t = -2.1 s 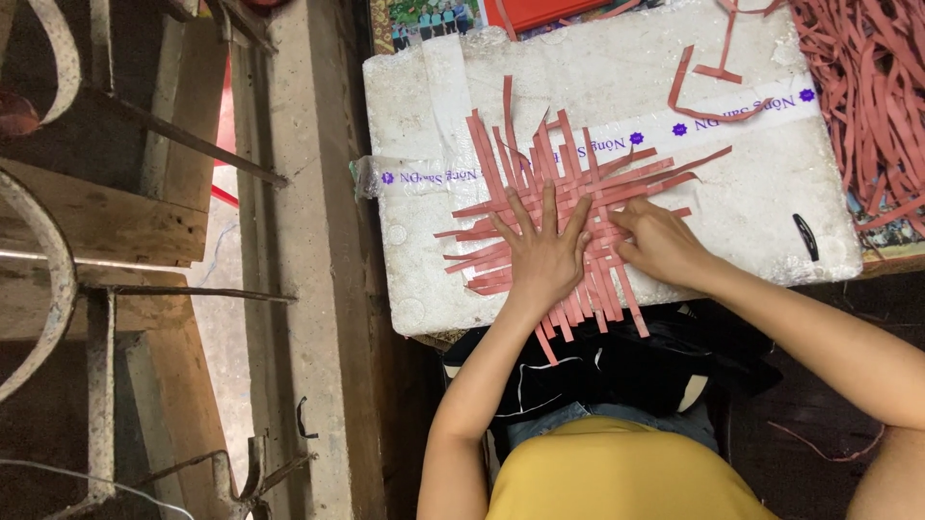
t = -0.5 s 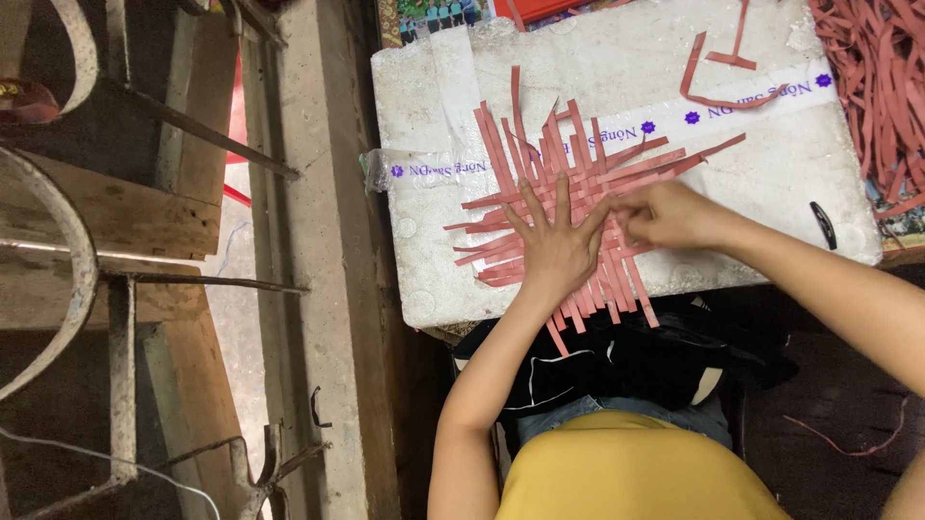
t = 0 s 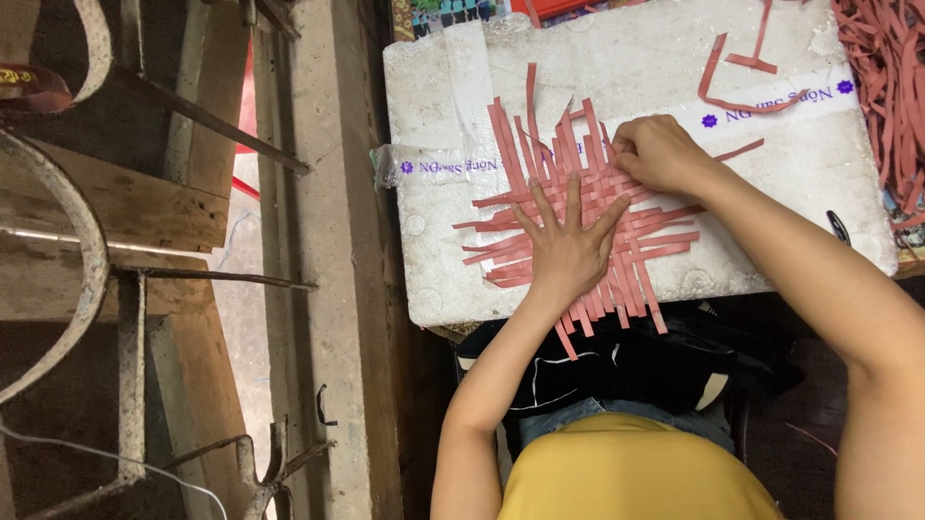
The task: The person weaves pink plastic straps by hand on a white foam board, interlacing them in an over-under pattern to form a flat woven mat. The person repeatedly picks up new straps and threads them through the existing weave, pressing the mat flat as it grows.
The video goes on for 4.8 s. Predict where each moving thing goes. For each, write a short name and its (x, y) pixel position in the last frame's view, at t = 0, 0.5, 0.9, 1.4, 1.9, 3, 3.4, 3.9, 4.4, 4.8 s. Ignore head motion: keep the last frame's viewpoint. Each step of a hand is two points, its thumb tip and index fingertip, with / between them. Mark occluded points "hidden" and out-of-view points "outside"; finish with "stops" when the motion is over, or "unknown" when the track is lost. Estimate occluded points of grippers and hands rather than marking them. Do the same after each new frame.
left hand: (612, 229)/(626, 201) (610, 228)/(624, 200) (608, 228)/(623, 199) (618, 233)/(623, 195) (615, 233)/(621, 195) (609, 230)/(620, 202) (608, 231)/(618, 202) (608, 229)/(619, 200) (608, 227)/(609, 189) (588, 224)/(589, 186)
right hand: (618, 159)/(619, 158) (615, 155)/(621, 153) (605, 163)/(626, 151) (623, 136)/(618, 144) (606, 121)/(609, 125) (636, 151)/(633, 150) (635, 160)/(626, 161) (628, 170)/(612, 159) (628, 205)/(628, 190) (633, 276)/(636, 249)

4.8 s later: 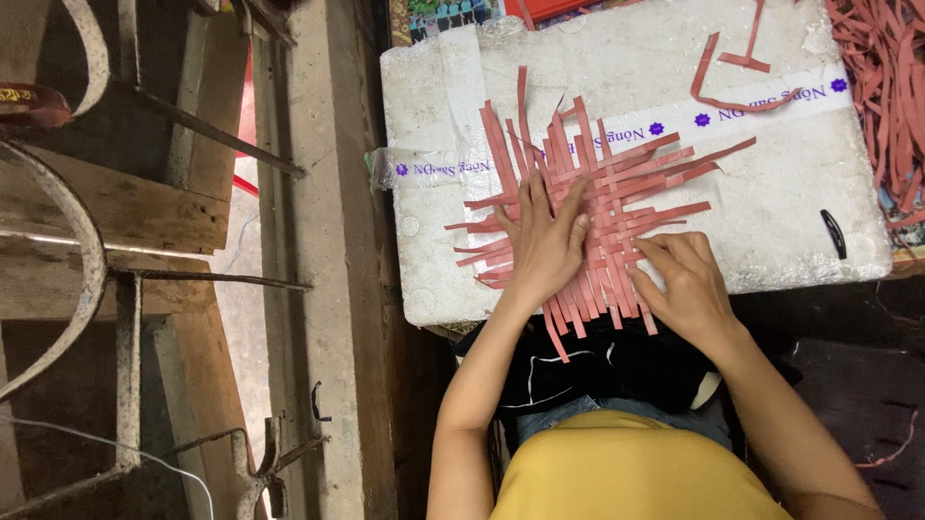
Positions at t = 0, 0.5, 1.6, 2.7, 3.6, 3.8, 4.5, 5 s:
left hand: (585, 220)/(586, 181) (574, 144)/(587, 130) (618, 132)/(602, 128) (610, 133)/(598, 135) (609, 132)/(595, 95) (592, 142)/(592, 112) (616, 263)/(592, 209) (616, 263)/(593, 210)
right hand: (631, 271)/(634, 244) (623, 270)/(631, 244) (601, 268)/(633, 203) (607, 270)/(630, 202) (609, 261)/(629, 202) (611, 262)/(631, 207) (630, 219)/(631, 206) (632, 221)/(620, 196)

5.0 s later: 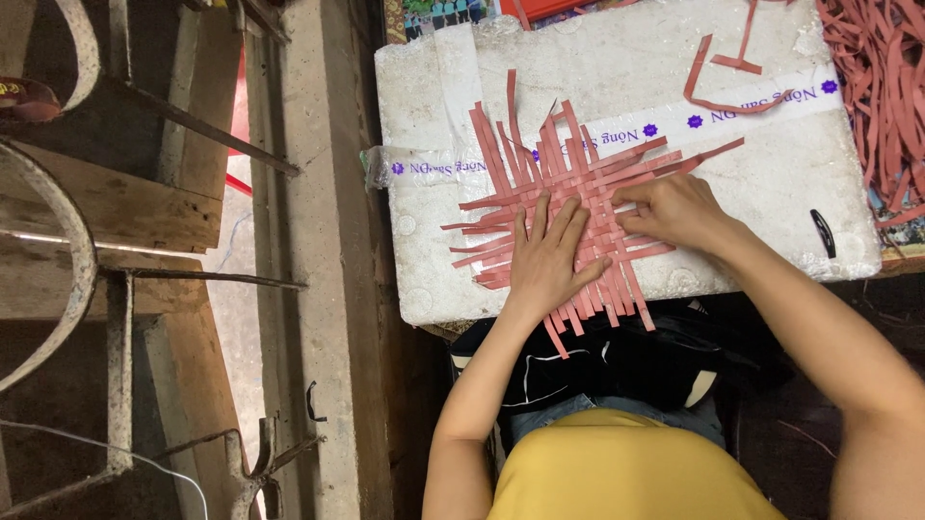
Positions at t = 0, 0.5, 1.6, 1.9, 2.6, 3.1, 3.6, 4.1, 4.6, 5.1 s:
left hand: (608, 264)/(586, 211) (607, 261)/(585, 213) (610, 264)/(559, 205) (607, 264)/(562, 213) (568, 279)/(507, 212) (562, 277)/(510, 222) (561, 278)/(514, 213) (555, 285)/(509, 208) (560, 282)/(521, 203) (561, 279)/(524, 205)
right hand: (623, 222)/(612, 197) (619, 204)/(619, 195) (602, 199)/(597, 193) (607, 208)/(596, 197) (615, 217)/(588, 198) (612, 239)/(580, 199) (610, 240)/(594, 190) (607, 241)/(585, 189) (607, 238)/(571, 191) (609, 237)/(571, 194)

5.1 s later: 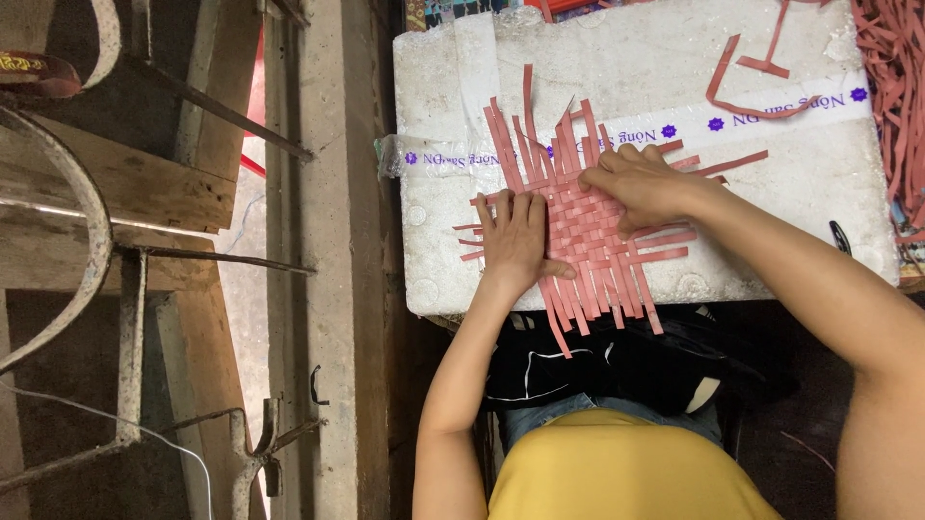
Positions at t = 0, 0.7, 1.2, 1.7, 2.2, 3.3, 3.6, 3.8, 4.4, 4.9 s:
left hand: (575, 279)/(542, 202) (571, 281)/(519, 201) (572, 281)/(520, 199) (571, 280)/(513, 194) (571, 279)/(515, 192) (545, 270)/(535, 232) (542, 264)/(536, 235) (540, 265)/(536, 236) (542, 282)/(537, 238) (559, 274)/(535, 231)
right hand: (627, 239)/(590, 192) (623, 239)/(591, 181) (623, 240)/(586, 175) (626, 242)/(586, 179) (625, 242)/(584, 181) (605, 235)/(613, 231) (598, 238)/(613, 236) (599, 234)/(611, 236) (595, 260)/(608, 237) (621, 236)/(614, 224)

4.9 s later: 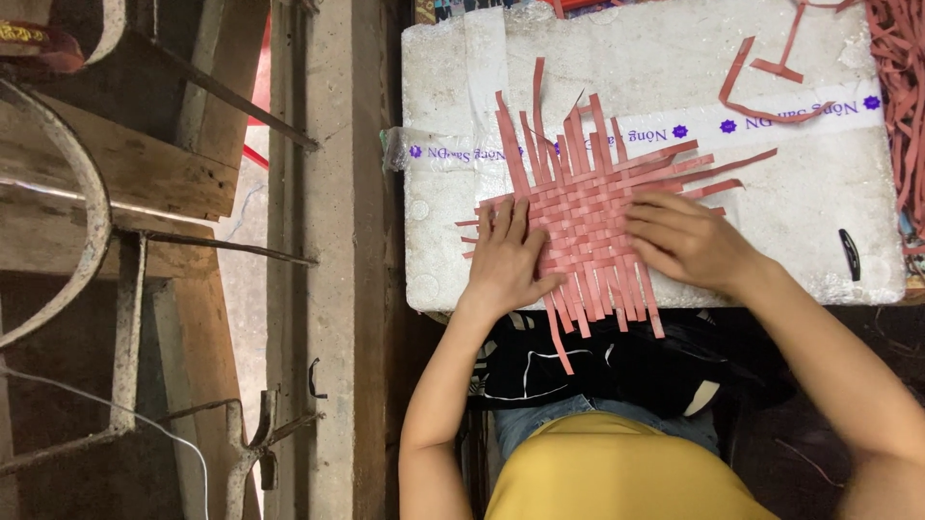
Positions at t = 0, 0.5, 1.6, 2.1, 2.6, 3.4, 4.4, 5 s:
left hand: (565, 280)/(543, 234) (578, 284)/(545, 237) (543, 267)/(535, 246) (522, 297)/(517, 248) (530, 281)/(517, 249) (520, 266)/(515, 252) (522, 264)/(516, 249) (525, 265)/(520, 234)
right hand: (630, 244)/(624, 232) (636, 255)/(635, 240) (600, 257)/(604, 247) (563, 273)/(567, 253) (558, 267)/(565, 255) (558, 253)/(558, 244) (557, 267)/(529, 254) (559, 269)/(528, 225)

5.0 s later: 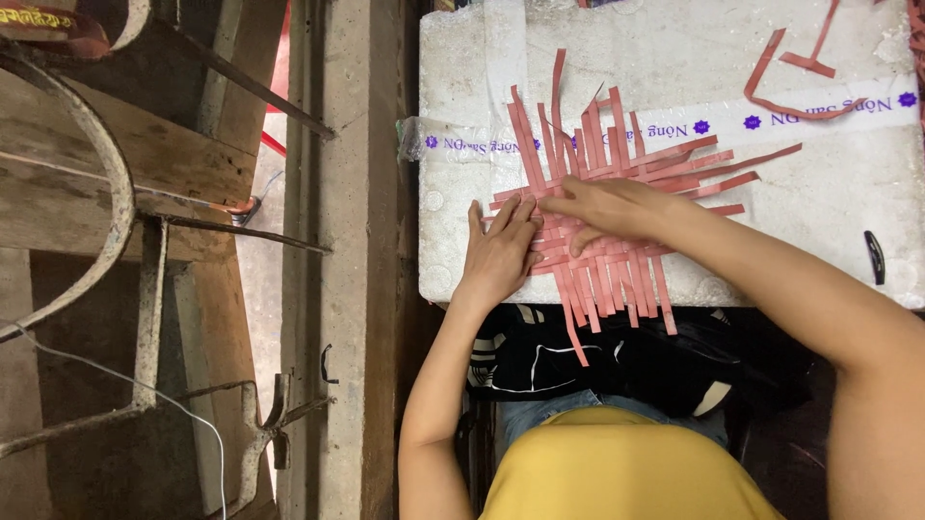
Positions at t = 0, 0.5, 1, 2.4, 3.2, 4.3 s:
left hand: (541, 257)/(537, 226) (540, 257)/(538, 226) (541, 259)/(537, 221) (546, 272)/(542, 221) (550, 284)/(540, 219) (544, 276)/(535, 216)
right hand: (575, 262)/(544, 216) (575, 259)/(538, 210) (573, 258)/(534, 193) (599, 276)/(590, 218) (651, 266)/(653, 231) (654, 268)/(654, 223)

